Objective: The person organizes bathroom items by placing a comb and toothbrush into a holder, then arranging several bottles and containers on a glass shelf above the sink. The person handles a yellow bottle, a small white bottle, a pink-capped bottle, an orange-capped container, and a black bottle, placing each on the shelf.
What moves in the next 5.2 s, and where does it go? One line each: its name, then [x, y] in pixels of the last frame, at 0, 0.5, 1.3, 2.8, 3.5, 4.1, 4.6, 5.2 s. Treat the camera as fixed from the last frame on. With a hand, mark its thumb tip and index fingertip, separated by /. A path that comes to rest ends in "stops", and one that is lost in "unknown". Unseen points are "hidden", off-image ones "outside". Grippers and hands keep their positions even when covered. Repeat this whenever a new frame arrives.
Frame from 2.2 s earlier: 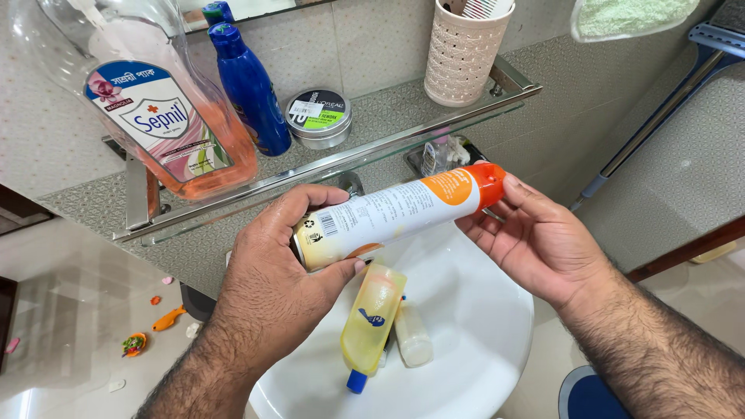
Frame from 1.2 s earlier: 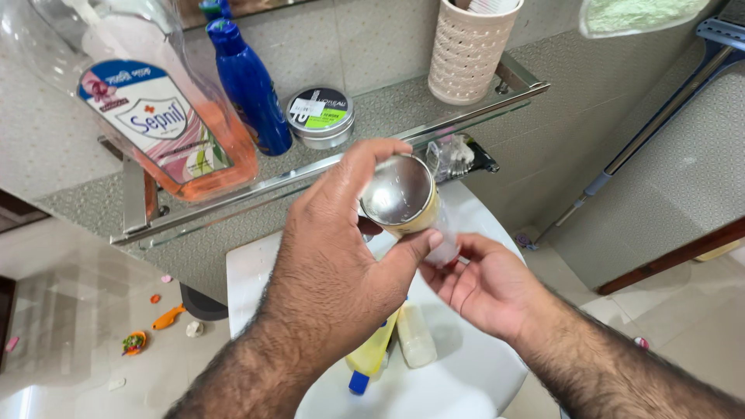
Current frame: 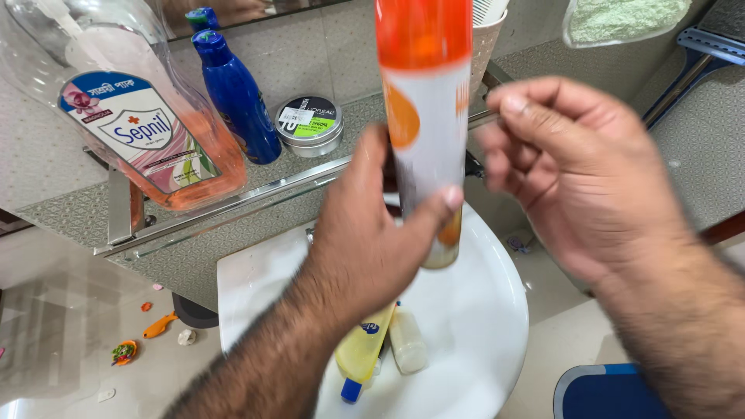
white air freshener can with orange cap: [427, 134] outside [422, 18] [417, 15] [413, 52] stops
yellow bottle with blue cap: [364, 340] [364, 340] [364, 340] [364, 340] [364, 340] [364, 340] [376, 311] [384, 309]
left hand: [453, 197]/[418, 144] [457, 11]/outside [432, 68]/[393, 15] [433, 78]/[395, 55] [406, 96]/[381, 79] [361, 319]/[346, 314] [384, 357]/[343, 332] [389, 325]/[365, 323]
right hand: [518, 110]/[508, 115] [425, 267]/[422, 277] [428, 272]/[426, 284] [472, 72]/[507, 58] [474, 180]/[480, 178] [440, 313]/[439, 311] [433, 336]/[434, 327] [436, 331]/[436, 324]

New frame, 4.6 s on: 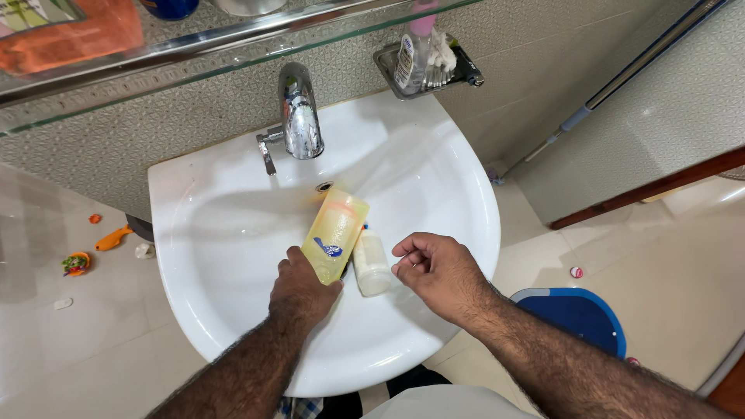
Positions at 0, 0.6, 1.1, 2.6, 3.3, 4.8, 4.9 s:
yellow bottle with blue cap: [332, 241] [341, 239] [407, 249] hidden hidden hidden hidden
left hand: [340, 287]/[295, 258] [348, 256]/[321, 251] [380, 271]/[367, 220] [404, 44]/[413, 19] [400, 94]/[368, 29] unknown
right hand: [398, 271]/[399, 262] [402, 267]/[401, 258] [400, 276]/[388, 213] [486, 1]/outside [454, 50]/[388, 12] [471, 109]/[451, 80] outside

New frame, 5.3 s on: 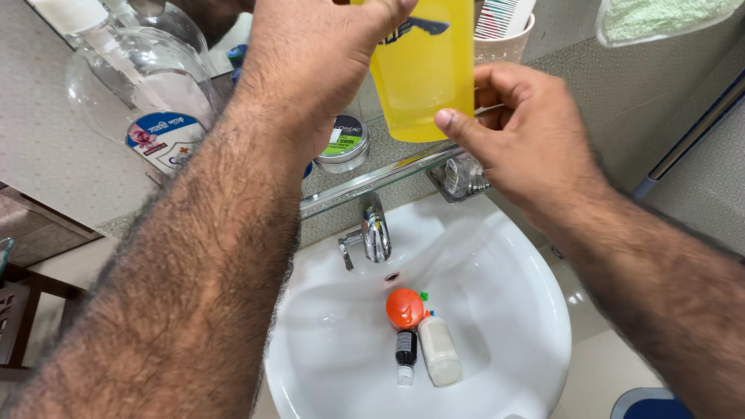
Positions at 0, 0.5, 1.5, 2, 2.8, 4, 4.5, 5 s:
yellow bottle with blue cap: [425, 49] [416, 66] [495, 185] [443, 318] [409, 314] [401, 279] [390, 288] [382, 301]
left hand: [416, 2]/outside [429, 45]/[394, 12] [361, 195]/[363, 186] [346, 268]/[353, 279] [352, 258]/[371, 258] [353, 282]/[381, 285] [349, 293]/[374, 306] [337, 295]/[354, 311]
right hand: [437, 119]/[440, 100] [423, 136]/[438, 120] [466, 221]/[475, 182] [436, 334]/[440, 303] [404, 331]/[407, 301] [397, 264]/[407, 252] [387, 275]/[385, 263] [396, 262]/[394, 261]

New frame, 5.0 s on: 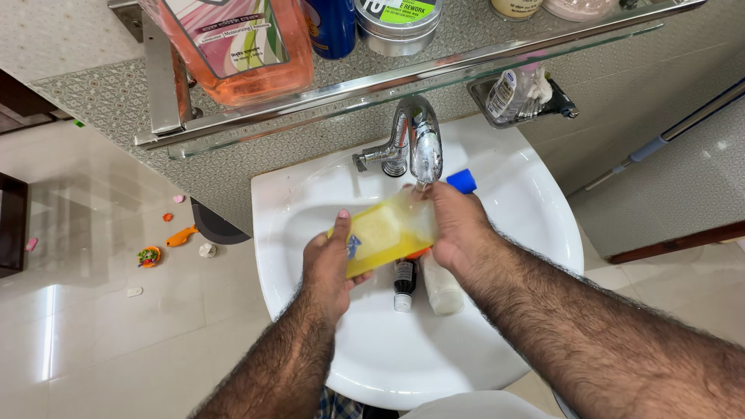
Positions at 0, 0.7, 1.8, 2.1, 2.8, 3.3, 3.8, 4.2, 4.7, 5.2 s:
yellow bottle with blue cap: [393, 228] [393, 213] [488, 248] [485, 249] [385, 226] [373, 240] [418, 223] [463, 208] [474, 240] [547, 132]
left hand: [341, 214]/[356, 234] [379, 210]/[386, 210] [410, 190]/[425, 186] [433, 199]/[431, 198] [341, 226]/[359, 238] [338, 254]/[354, 260] [366, 210]/[379, 215] [403, 188]/[424, 219] [420, 231]/[439, 252] [426, 185]/[466, 216]
right hand: [420, 186]/[415, 184] [426, 162]/[409, 170] [497, 205]/[494, 203] [498, 203]/[496, 201] [432, 147]/[404, 164] [413, 182]/[406, 179] [449, 165]/[443, 170] [493, 170]/[494, 166] [470, 220]/[468, 198] [530, 126]/[569, 57]

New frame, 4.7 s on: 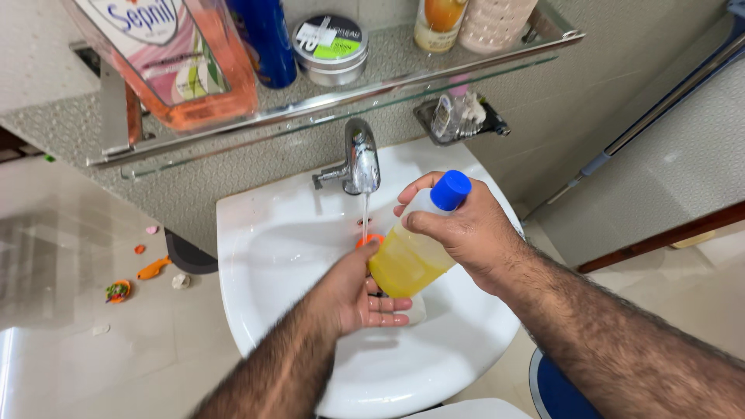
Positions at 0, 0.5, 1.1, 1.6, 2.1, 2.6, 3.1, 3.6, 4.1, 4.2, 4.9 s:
yellow bottle with blue cap: [417, 242] [446, 140] outside outside outside outside [400, 47] stops
left hand: [375, 240]/[396, 260] [365, 193]/[407, 220] [321, 206]/[337, 222] [323, 215]/[341, 231] [334, 220]/[349, 236] [331, 226]/[346, 239] [326, 231]/[339, 244] [300, 199]/[314, 215] [321, 187]/[327, 197] [321, 188]/[326, 198] [321, 228]/[344, 226]
right hand: [405, 222]/[404, 203] [422, 133]/[451, 79] outside outside outside outside outside [406, 206]/[396, 220] [369, 198]/[359, 199] [368, 196]/[361, 196] [346, 251]/[336, 248]

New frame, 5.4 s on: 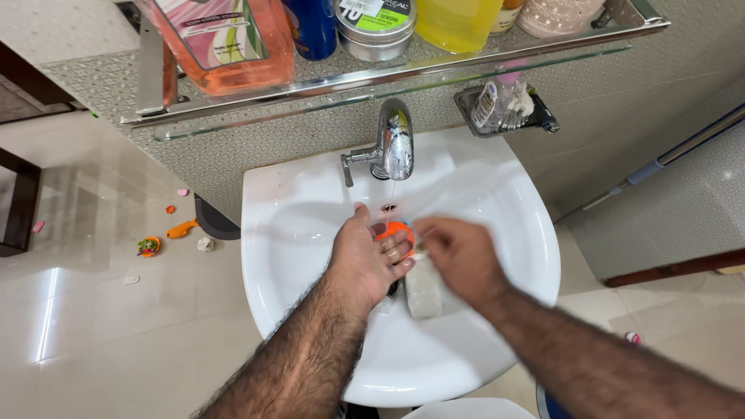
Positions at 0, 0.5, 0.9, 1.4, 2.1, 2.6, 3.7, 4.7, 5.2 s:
small clear bottle with pink cap: [491, 102] [485, 109] [518, 105] [471, 211] [389, 224] [403, 212] [401, 194] [429, 202] [431, 219]
left hand: [360, 214]/[385, 227] [338, 228]/[353, 240] [324, 211]/[331, 212] [346, 183]/[348, 179] [347, 203]/[348, 190] [387, 209]/[392, 203] [376, 195]/[388, 199] [397, 188]/[413, 195] [395, 220]/[416, 230]
right hand: [426, 234]/[418, 220] [485, 92]/[504, 82] [527, 101]/[537, 100] [483, 207]/[485, 199] [388, 220]/[393, 196] [414, 189]/[413, 198] [396, 189]/[407, 179] [422, 213]/[425, 190] [445, 215]/[437, 199]

